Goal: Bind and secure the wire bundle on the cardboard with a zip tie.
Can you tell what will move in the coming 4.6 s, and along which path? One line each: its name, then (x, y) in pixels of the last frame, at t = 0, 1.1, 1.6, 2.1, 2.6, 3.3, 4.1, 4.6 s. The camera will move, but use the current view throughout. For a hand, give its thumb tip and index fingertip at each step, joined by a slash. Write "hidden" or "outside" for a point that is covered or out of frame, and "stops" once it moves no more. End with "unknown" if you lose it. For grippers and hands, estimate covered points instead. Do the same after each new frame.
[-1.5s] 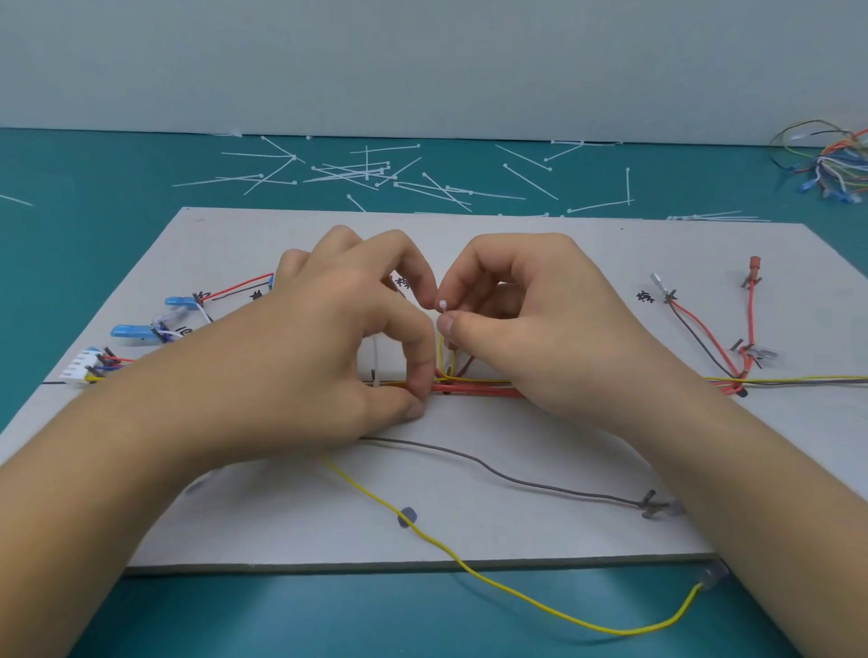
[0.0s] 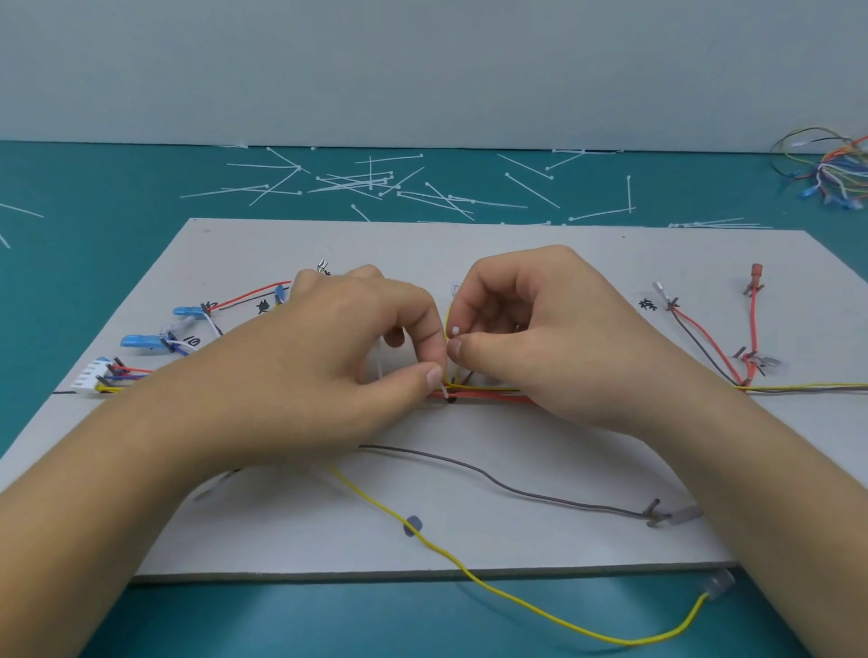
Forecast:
left hand: (442, 370)/(439, 371) (442, 347)/(439, 317) (441, 348)/(435, 322) (445, 347)/(433, 323) (449, 347)/(441, 324) (456, 357)/(436, 318) (457, 360)/(437, 313) (440, 370)/(433, 326)
right hand: (462, 348)/(458, 345) (462, 360)/(467, 357) (456, 366)/(459, 361) (469, 352)/(462, 364) (465, 354)/(467, 360) (465, 360)/(470, 361) (474, 342)/(470, 350) (471, 320)/(470, 332)

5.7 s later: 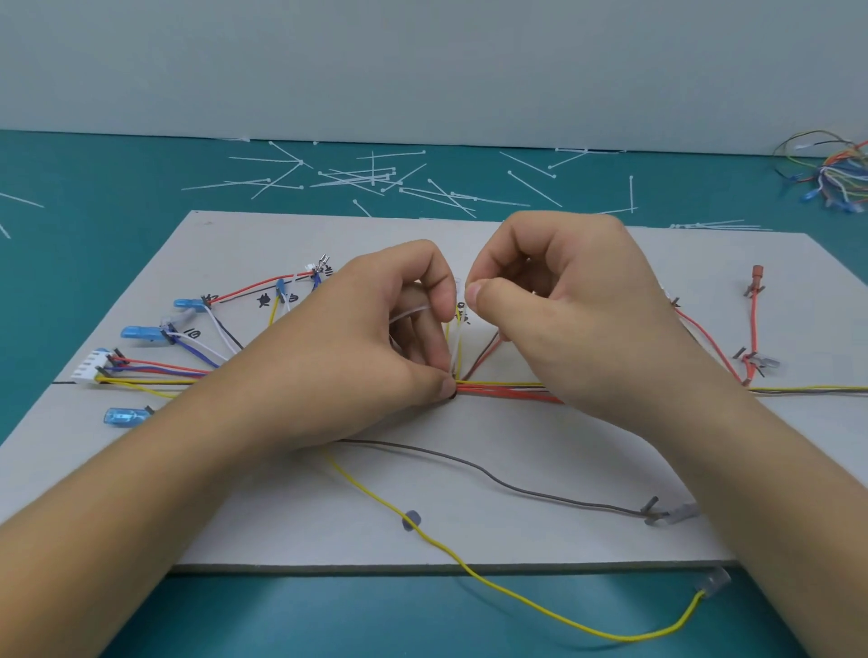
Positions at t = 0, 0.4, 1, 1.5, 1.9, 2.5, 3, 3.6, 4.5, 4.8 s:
white zip tie: (458, 342) (462, 337) hidden hidden hidden (465, 308) hidden hidden hidden hidden
white zip tie: (491, 202) (491, 202) (491, 202) (491, 202) (491, 202) (491, 202) (491, 202) (491, 202) (491, 202) (448, 191)
white cardboard board: (452, 393) (452, 393) (452, 393) (452, 393) (452, 393) (451, 391) (379, 380) stops
multicolored wire bundle: (461, 388) (461, 388) (461, 388) (461, 388) (461, 388) (473, 389) (400, 379) (493, 383) stops
left hand: (452, 384)/(446, 326) (449, 382)/(444, 334) (467, 382)/(466, 384) (468, 379)/(451, 379) (469, 376)/(452, 376) (459, 372)/(449, 374) (410, 355)/(400, 337) (477, 365)/(479, 385) (487, 369)/(488, 382) (486, 369)/(488, 382)
right hand: (484, 287)/(478, 300) (488, 282)/(485, 293) (517, 300)/(515, 309) (564, 305)/(551, 313) (531, 308)/(529, 326) (512, 306)/(534, 311) (521, 276)/(505, 280) (524, 348)/(521, 354) (521, 190)/(498, 180) (473, 206)/(466, 194)

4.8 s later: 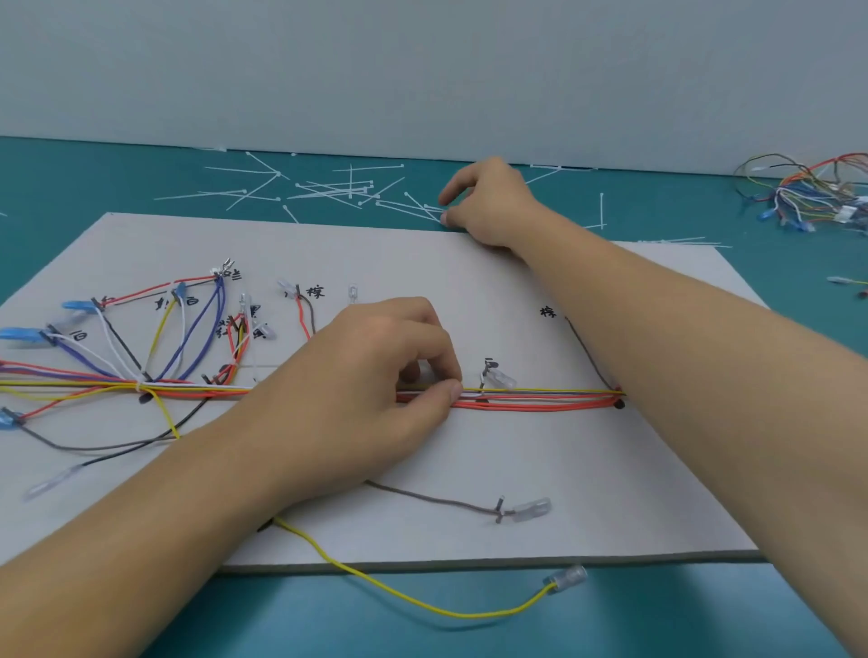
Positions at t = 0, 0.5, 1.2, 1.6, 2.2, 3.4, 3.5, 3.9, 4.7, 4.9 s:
white zip tie: (423, 208) (419, 205) (446, 189) (431, 310) (442, 313) (446, 316) (443, 316) (448, 319) (496, 309) (498, 313)
left hand: (455, 385)/(456, 397) (456, 385)/(460, 395) (448, 354)/(456, 361) (439, 308)/(447, 293) (439, 307)/(432, 344) (445, 321)/(438, 349) (444, 322)/(436, 347) (450, 326)/(442, 351) (479, 378)/(468, 368) (483, 405)/(472, 403)
right hand: (449, 221)/(442, 209) (469, 210)/(459, 207) (522, 192)/(511, 201) (507, 274)/(499, 297) (500, 289)/(479, 285) (490, 304)/(491, 284) (492, 306)/(489, 287) (494, 299)/(495, 284) (517, 250)/(511, 242) (501, 261)/(492, 249)

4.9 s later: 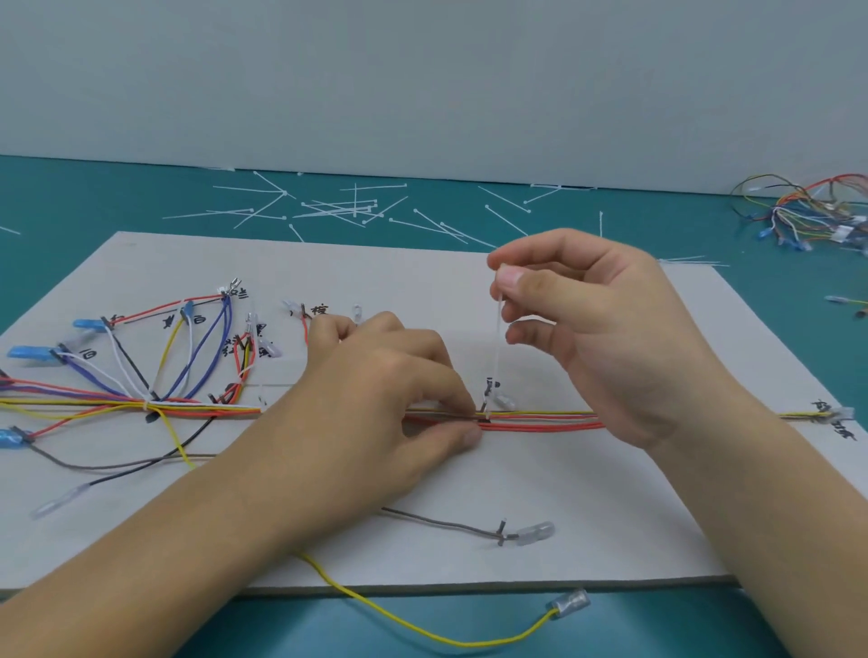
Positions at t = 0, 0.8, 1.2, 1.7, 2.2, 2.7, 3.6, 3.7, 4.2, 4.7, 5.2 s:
white zip tie: (499, 339) (477, 363) (474, 386) (477, 385) (481, 383) (484, 382) hidden hidden hidden (490, 381) (488, 385)
left hand: (485, 426)/(474, 423) (464, 390)/(460, 396) (464, 412)/(465, 410) (529, 458)/(493, 444) (515, 445)/(493, 450) (466, 405)/(476, 415) (533, 467)/(495, 448) (529, 465)/(497, 449) (490, 424)/(482, 436) (484, 390)/(480, 408) (479, 391)/(471, 406)
right hand: (502, 283)/(493, 272) (479, 304)/(468, 295) (465, 336)/(452, 335) (465, 347)/(454, 349) (467, 350)/(461, 350) (475, 350)/(463, 351) (471, 361)/(459, 364) (471, 361)/(459, 364) (480, 367)/(462, 372) (484, 372)/(478, 380) (496, 389)/(494, 382)

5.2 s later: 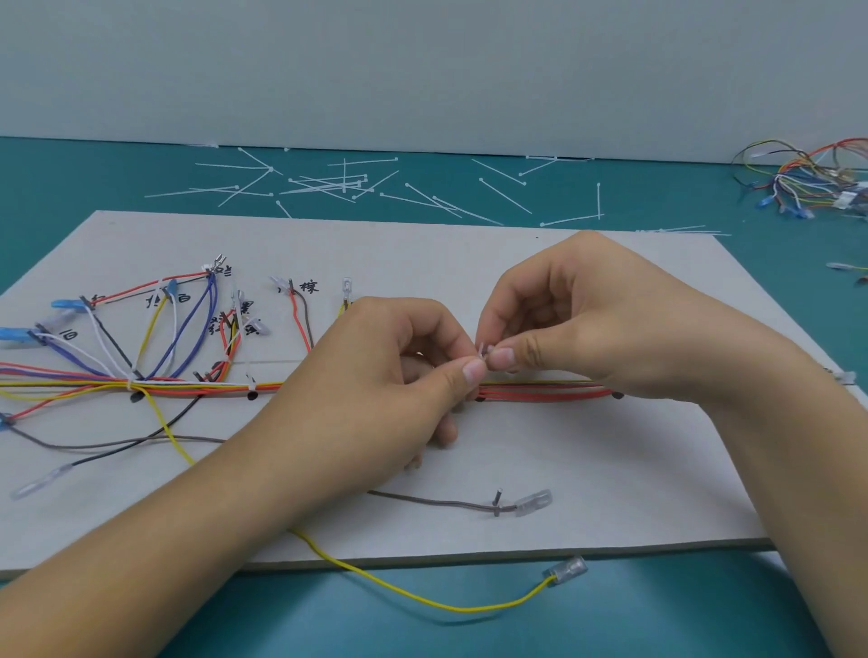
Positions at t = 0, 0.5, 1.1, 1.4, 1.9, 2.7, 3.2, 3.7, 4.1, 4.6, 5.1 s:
white zip tie: (483, 357) (484, 366) (486, 363) (487, 362) (484, 361) (484, 362) (483, 362) (484, 362) (484, 366) (471, 386) (477, 378)
left hand: (473, 363)/(465, 378) (474, 372)/(463, 391) (490, 368)/(472, 384) (488, 367)/(473, 383) (485, 371)/(473, 384) (479, 368)/(466, 384) (476, 367)/(465, 384) (481, 362)/(466, 380) (480, 360)/(464, 381) (473, 353)/(462, 374) (471, 357)/(467, 368)

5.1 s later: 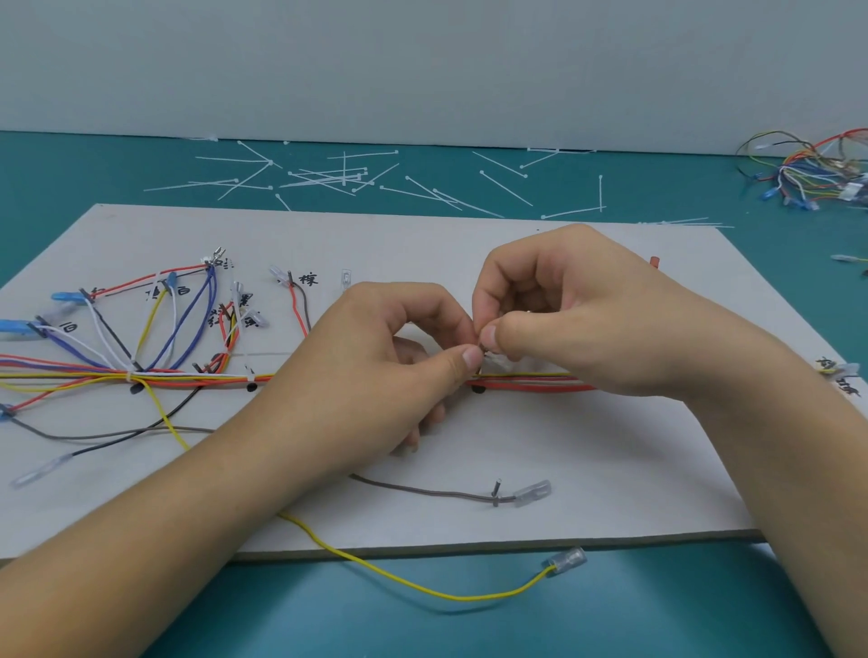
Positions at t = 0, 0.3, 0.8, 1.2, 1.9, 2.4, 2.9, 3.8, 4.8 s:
white zip tie: (476, 369) (477, 365) (477, 345) (476, 327) (495, 325) (504, 323) stops
white cardboard board: (340, 388) (340, 388) (340, 388) (340, 388) (340, 388) (340, 388) (340, 388) (229, 395) (223, 399)
multicolored wire bundle: (266, 379) (266, 379) (266, 379) (266, 379) (266, 379) (266, 379) (266, 379) (381, 382) (365, 400)
left hand: (470, 349)/(466, 359) (471, 347)/(463, 361) (475, 355)/(466, 374) (479, 369)/(465, 388) (478, 373)/(467, 386) (480, 377)/(484, 382) (485, 365)/(480, 379) (378, 376)/(379, 366) (356, 390)/(362, 375)
right hand: (495, 336)/(488, 343) (491, 327)/(485, 335) (485, 298)/(478, 306) (485, 271)/(483, 279) (522, 234)/(519, 243) (567, 303)/(550, 315) (571, 296)/(579, 308) (522, 292)/(503, 298) (523, 349)/(505, 358)

